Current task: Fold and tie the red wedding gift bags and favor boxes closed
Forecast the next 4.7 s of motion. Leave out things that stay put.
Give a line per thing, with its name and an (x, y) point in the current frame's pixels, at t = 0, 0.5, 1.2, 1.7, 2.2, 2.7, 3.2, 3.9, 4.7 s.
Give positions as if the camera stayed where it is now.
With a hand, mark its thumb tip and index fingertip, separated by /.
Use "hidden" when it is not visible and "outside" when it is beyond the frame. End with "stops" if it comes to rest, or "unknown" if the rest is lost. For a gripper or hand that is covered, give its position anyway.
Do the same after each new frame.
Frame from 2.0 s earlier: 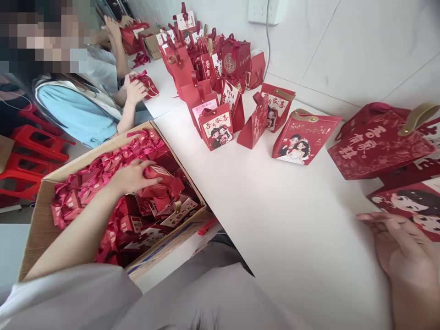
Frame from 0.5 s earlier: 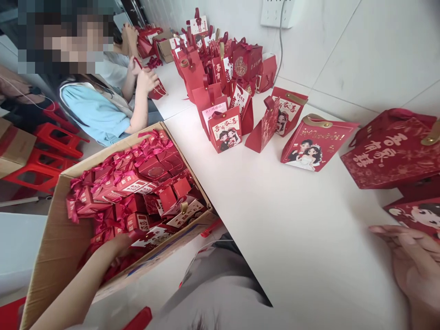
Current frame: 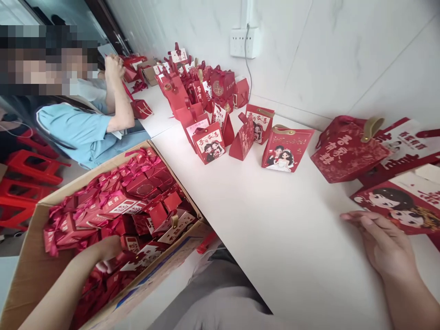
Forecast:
red favor box with ribbon bow and rope handle: hidden hidden hidden hidden hidden outside outside outside (416, 258)
red gold-handled bag with bride and groom: (286, 149) (286, 149) (282, 142) (288, 136) (321, 142) (295, 144) stops
red triangular favor box with white flap: (399, 202) (399, 202) (399, 202) (420, 188) (373, 171) (316, 152) (300, 135) (310, 143) (310, 143)
red floral bag with gold handle: (346, 151) (346, 151) (346, 151) (346, 151) (346, 151) (336, 122) (328, 112) stops
red triangular favor box with white flap: (406, 148) (406, 148) (406, 148) (406, 148) (406, 148) (423, 149) (375, 153) stops
right hand: (363, 219)/(359, 217) (352, 211)/(344, 213) (356, 208)/(343, 209) outside (371, 198)/(417, 187) (376, 168)/(400, 155) (355, 161)/(361, 146) (412, 154)/outside (392, 229)/(430, 220)

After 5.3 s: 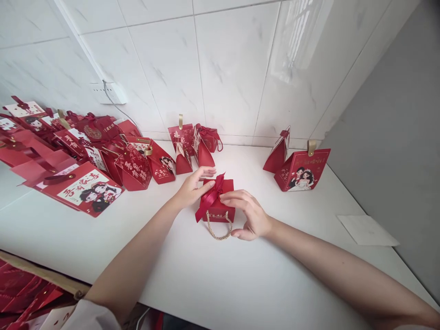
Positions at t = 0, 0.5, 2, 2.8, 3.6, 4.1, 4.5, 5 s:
red favor box with ribbon bow and rope handle: (217, 201) (217, 200) (209, 217) (210, 220) (214, 204) (216, 211) stops
left hand: (213, 183)/(216, 173) (208, 198)/(209, 197) (216, 187)/(217, 196) (213, 208)/(198, 201) (218, 196)/(199, 193) (222, 211)/(204, 197) (222, 213)/(206, 200) (221, 213)/(207, 202)
right hand: (229, 234)/(224, 205) (217, 226)/(207, 214) (226, 240)/(216, 246) (236, 208)/(243, 218) (222, 230)/(233, 239) (236, 208)/(244, 217) (232, 194)/(232, 206) (236, 195)/(235, 209)

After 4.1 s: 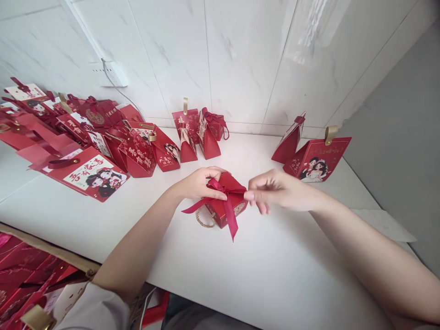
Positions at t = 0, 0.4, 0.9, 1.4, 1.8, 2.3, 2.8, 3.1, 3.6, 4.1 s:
left hand: (229, 199)/(209, 185) (228, 201)/(212, 188) (227, 202)/(212, 190) (226, 202)/(211, 190) (227, 202)/(210, 191) (228, 202)/(210, 191) (228, 201)/(221, 183) (207, 187)/(198, 195) (211, 207)/(208, 219) (210, 208)/(205, 216)
right hand: (245, 196)/(253, 207) (241, 182)/(239, 195) (245, 183)/(242, 198) (243, 182)/(227, 186) (240, 187)/(239, 197) (242, 186)/(241, 197) (239, 188)/(251, 198) (241, 184)/(248, 197) (242, 184)/(246, 196) (242, 183)/(245, 195)

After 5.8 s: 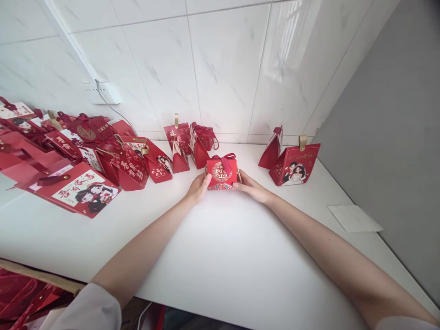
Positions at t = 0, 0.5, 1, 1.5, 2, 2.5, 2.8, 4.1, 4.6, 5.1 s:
left hand: (210, 173)/(216, 173) (207, 176)/(209, 186) (207, 176)/(209, 186) (207, 176)/(210, 185) (207, 176)/(210, 185) (208, 176)/(212, 183) (208, 176)/(213, 182) unknown

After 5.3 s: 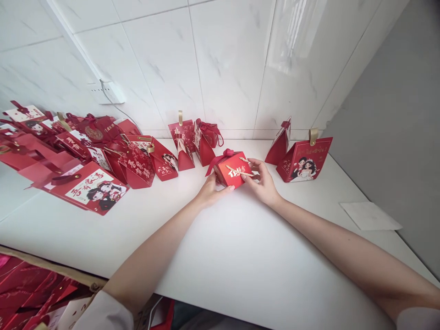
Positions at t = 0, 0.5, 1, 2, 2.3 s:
left hand: (234, 185)/(228, 170) (220, 175)/(224, 167) (219, 174)/(224, 169) (228, 193)/(229, 174) (222, 176)/(224, 170)
right hand: (245, 174)/(249, 159) (246, 179)/(239, 162) (246, 178)/(240, 159) (243, 195)/(238, 162) (245, 180)/(237, 164)

